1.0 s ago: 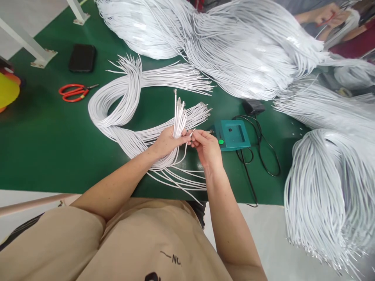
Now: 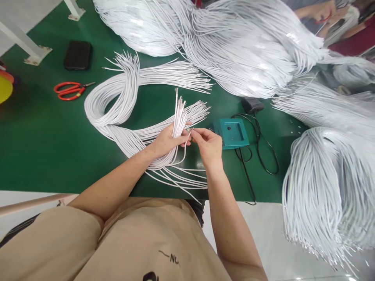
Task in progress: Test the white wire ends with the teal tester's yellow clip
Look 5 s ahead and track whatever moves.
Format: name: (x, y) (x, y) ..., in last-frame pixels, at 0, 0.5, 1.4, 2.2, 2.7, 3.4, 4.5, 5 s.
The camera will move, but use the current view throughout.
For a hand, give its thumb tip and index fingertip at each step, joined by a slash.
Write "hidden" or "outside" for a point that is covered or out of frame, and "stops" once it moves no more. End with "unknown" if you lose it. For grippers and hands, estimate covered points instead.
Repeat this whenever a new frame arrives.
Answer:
left hand: (192, 138)/(191, 127) (190, 137)/(191, 128) (189, 138)/(187, 128) (189, 139)/(188, 132) (189, 136)/(188, 129) (189, 139)/(184, 136) (191, 141)/(194, 128) (190, 139)/(190, 127)
right hand: (192, 130)/(191, 131) (203, 129)/(199, 127) (214, 123)/(218, 114) (176, 159)/(178, 163) (182, 147)/(182, 155) (191, 128)/(190, 131) (191, 131)/(191, 132) (201, 130)/(197, 127)

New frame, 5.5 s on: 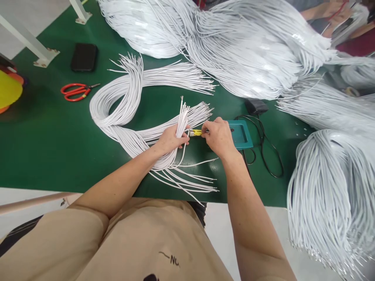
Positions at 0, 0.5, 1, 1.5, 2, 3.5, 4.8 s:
left hand: (190, 140)/(189, 128) (190, 140)/(189, 130) (192, 141)/(189, 133) (191, 138)/(192, 130) (190, 141)/(188, 135) (193, 143)/(189, 140) (193, 141)/(190, 135)
right hand: (206, 132)/(202, 133) (217, 126)/(223, 115) (176, 161)/(175, 164) (183, 151)/(182, 157) (184, 149)/(184, 156) (197, 135)/(196, 138) (196, 133)/(193, 137)

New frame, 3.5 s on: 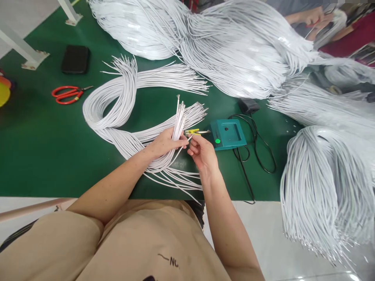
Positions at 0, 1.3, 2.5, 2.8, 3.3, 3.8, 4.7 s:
left hand: (189, 143)/(184, 140) (188, 140)/(186, 135) (186, 139)/(185, 129) (187, 139)/(185, 131) (186, 140)/(184, 135) (187, 141)/(183, 133) (187, 142)/(189, 131)
right hand: (192, 134)/(191, 138) (191, 133)/(189, 136) (201, 131)/(197, 132) (212, 126)/(216, 115) (170, 159)/(169, 163) (195, 137)/(189, 138) (187, 137)/(187, 137)

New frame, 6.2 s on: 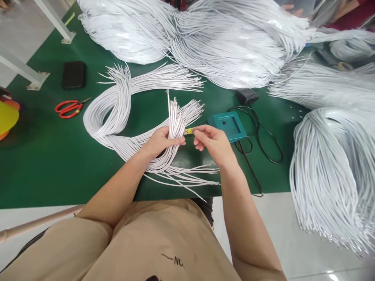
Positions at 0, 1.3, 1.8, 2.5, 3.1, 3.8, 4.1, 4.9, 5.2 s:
yellow test clip: (190, 131) (190, 131) (190, 131) (191, 131) (191, 131) (199, 126) stops
left hand: (185, 140)/(185, 134) (186, 141)/(181, 138) (186, 142)/(188, 134) (185, 138)/(184, 128) (183, 139)/(183, 129) (184, 139)/(183, 127) (188, 140)/(185, 133) (190, 134)/(184, 131) (191, 136)/(184, 134)
right hand: (194, 132)/(192, 135) (185, 131)/(185, 132) (189, 134)/(191, 139) (198, 131)/(196, 130) (198, 129)/(197, 129) (182, 147)/(180, 146) (176, 169)/(174, 170) (218, 131)/(213, 110) (187, 124)/(187, 126)

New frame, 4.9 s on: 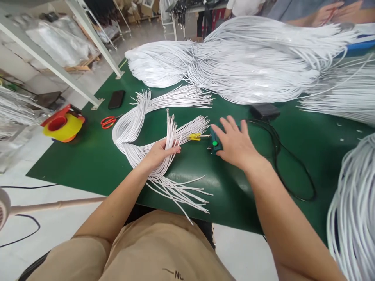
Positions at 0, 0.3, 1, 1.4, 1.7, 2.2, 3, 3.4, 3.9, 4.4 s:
bundle of white wires: (171, 140) (171, 142) (171, 135) (171, 137) (171, 138) (172, 136) (174, 138) (173, 137) (173, 135) (177, 133)
yellow test clip: (195, 137) (195, 137) (195, 137) (195, 137) hidden hidden hidden hidden (186, 134) (191, 136)
left hand: (181, 147)/(179, 144) (182, 150)/(177, 147) (183, 142)/(178, 139) (183, 143)/(176, 140) (183, 144)/(176, 141) (182, 143)/(183, 131) (183, 144)/(187, 135) (182, 145)/(186, 135) (183, 141)/(186, 133) (186, 140)/(186, 132)
right hand: (215, 147)/(210, 126) (178, 138)/(180, 140) (182, 136)/(184, 138) (182, 137)/(182, 138) (180, 133)/(181, 140) (181, 137)/(182, 136) (182, 136)/(182, 136) (185, 136)/(184, 138) (189, 136)/(188, 136) (200, 138)/(197, 134)

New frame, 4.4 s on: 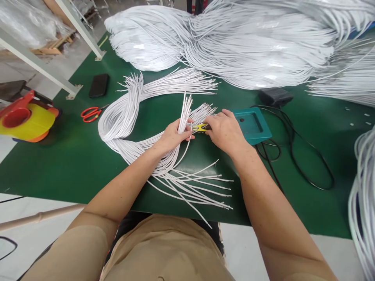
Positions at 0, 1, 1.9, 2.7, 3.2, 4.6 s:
left hand: (194, 132)/(193, 123) (191, 134)/(190, 125) (195, 138)/(188, 133) (195, 133)/(186, 130) (195, 133)/(187, 131) (195, 133)/(192, 124)
right hand: (209, 129)/(206, 125) (212, 119)/(212, 111) (194, 122)/(198, 123) (195, 124)/(198, 129) (197, 117)/(194, 128) (213, 126)/(207, 129)

